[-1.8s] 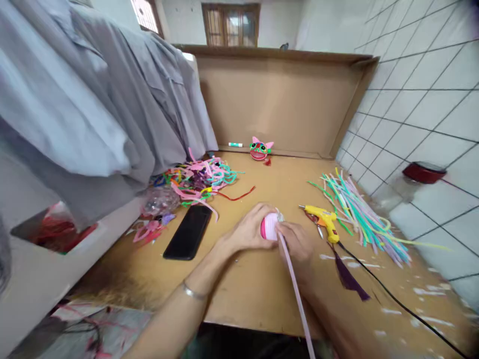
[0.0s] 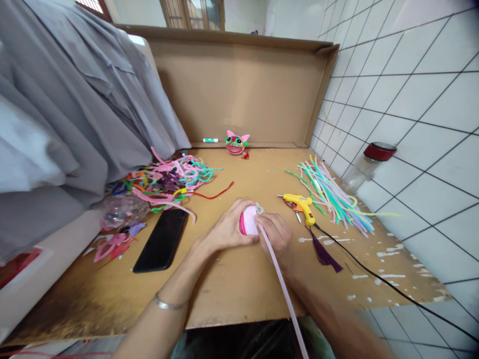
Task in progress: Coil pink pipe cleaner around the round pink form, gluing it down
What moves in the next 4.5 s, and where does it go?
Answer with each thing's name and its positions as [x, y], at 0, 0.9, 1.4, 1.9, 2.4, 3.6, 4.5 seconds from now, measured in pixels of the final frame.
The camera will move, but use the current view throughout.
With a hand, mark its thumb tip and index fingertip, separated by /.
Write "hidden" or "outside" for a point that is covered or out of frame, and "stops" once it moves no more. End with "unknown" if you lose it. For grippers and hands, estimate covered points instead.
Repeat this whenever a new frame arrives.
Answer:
long pink pipe cleaner: [284, 289] [288, 290] [289, 291] [279, 290] [270, 289] [253, 287] [232, 289]
right hand: [262, 223]/[253, 220] [262, 224]/[253, 220] [261, 224]/[253, 221] [260, 225]/[253, 222] [261, 226]/[253, 219] [257, 219]/[255, 206] [257, 218]/[256, 207]

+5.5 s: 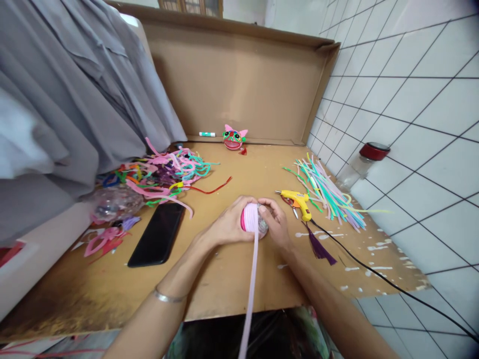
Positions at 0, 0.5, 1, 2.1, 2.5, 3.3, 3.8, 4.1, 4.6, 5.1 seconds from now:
long pink pipe cleaner: [252, 283] [262, 285] [254, 285] [163, 288] [142, 262] [144, 254] [152, 275] [151, 268] [153, 271] [155, 277]
yellow hot glue gun: [298, 200] [298, 200] [297, 198] [286, 193] [283, 194] stops
left hand: [257, 235]/[258, 206] [256, 234]/[257, 205] [258, 234]/[254, 202] [253, 225]/[246, 201] [254, 225]/[248, 202] [254, 228]/[251, 204] stops
right hand: [261, 208]/[258, 204] [263, 208]/[259, 203] [290, 199]/[305, 202] [283, 202]/[292, 196] [281, 202]/[289, 196] stops

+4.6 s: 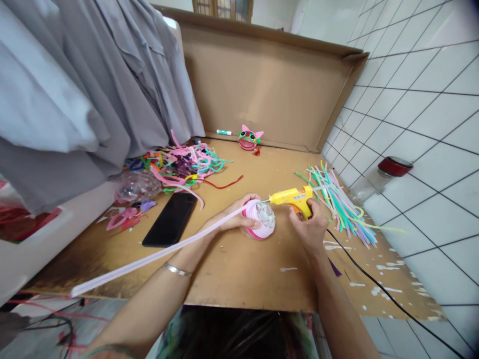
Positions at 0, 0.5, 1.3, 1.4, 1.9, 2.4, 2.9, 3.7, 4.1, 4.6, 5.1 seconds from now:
long pink pipe cleaner: [165, 252] [166, 258] [170, 261] [169, 259] [170, 269] [173, 266] [172, 262] [172, 266] [172, 264] [174, 270] [178, 277]

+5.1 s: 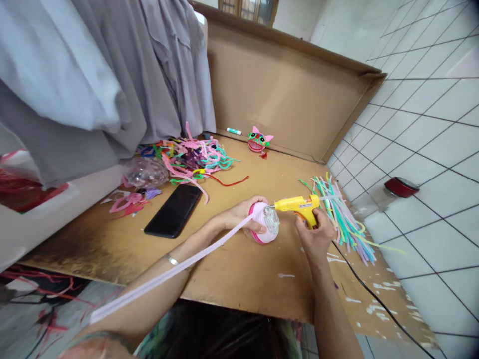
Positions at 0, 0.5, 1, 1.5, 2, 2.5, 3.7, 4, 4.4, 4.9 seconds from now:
long pink pipe cleaner: [177, 269] [177, 275] [174, 261] [171, 259] [173, 268] [175, 274] [171, 266] [173, 274] [172, 275] [173, 282]

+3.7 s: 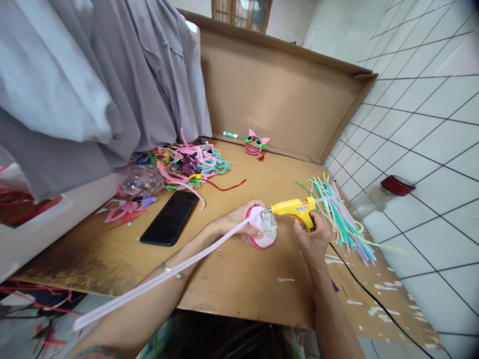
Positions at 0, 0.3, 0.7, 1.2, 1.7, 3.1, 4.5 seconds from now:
long pink pipe cleaner: [167, 275] [170, 283] [168, 284] [169, 291] [169, 294] [170, 281] [292, 294]
yellow hot glue gun: [297, 208] [296, 209] [298, 209] [297, 209] [301, 210] [313, 212] [313, 218]
right hand: [297, 217]/[303, 217] [296, 218]/[302, 217] [299, 218]/[304, 221] [299, 218]/[304, 221] [303, 220]/[307, 223] [309, 214]/[322, 216] [273, 232]/[269, 216]

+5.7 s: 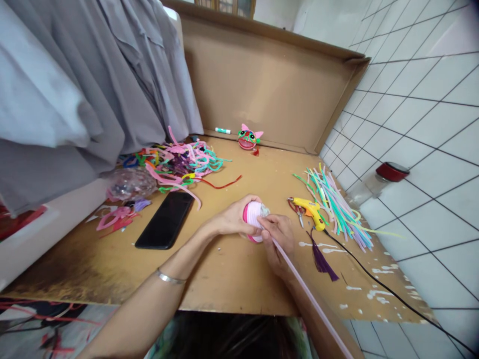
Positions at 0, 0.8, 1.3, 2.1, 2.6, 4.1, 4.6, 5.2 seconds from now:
long pink pipe cleaner: [303, 286] [310, 291] [310, 292] [301, 298] [296, 298] [293, 300] stops
left hand: [257, 233]/[261, 208] [258, 233]/[261, 208] [257, 234]/[260, 207] [261, 216]/[260, 208] [256, 203]/[260, 207] [257, 200]/[259, 208] [259, 203]/[259, 207] [257, 207]/[259, 207]

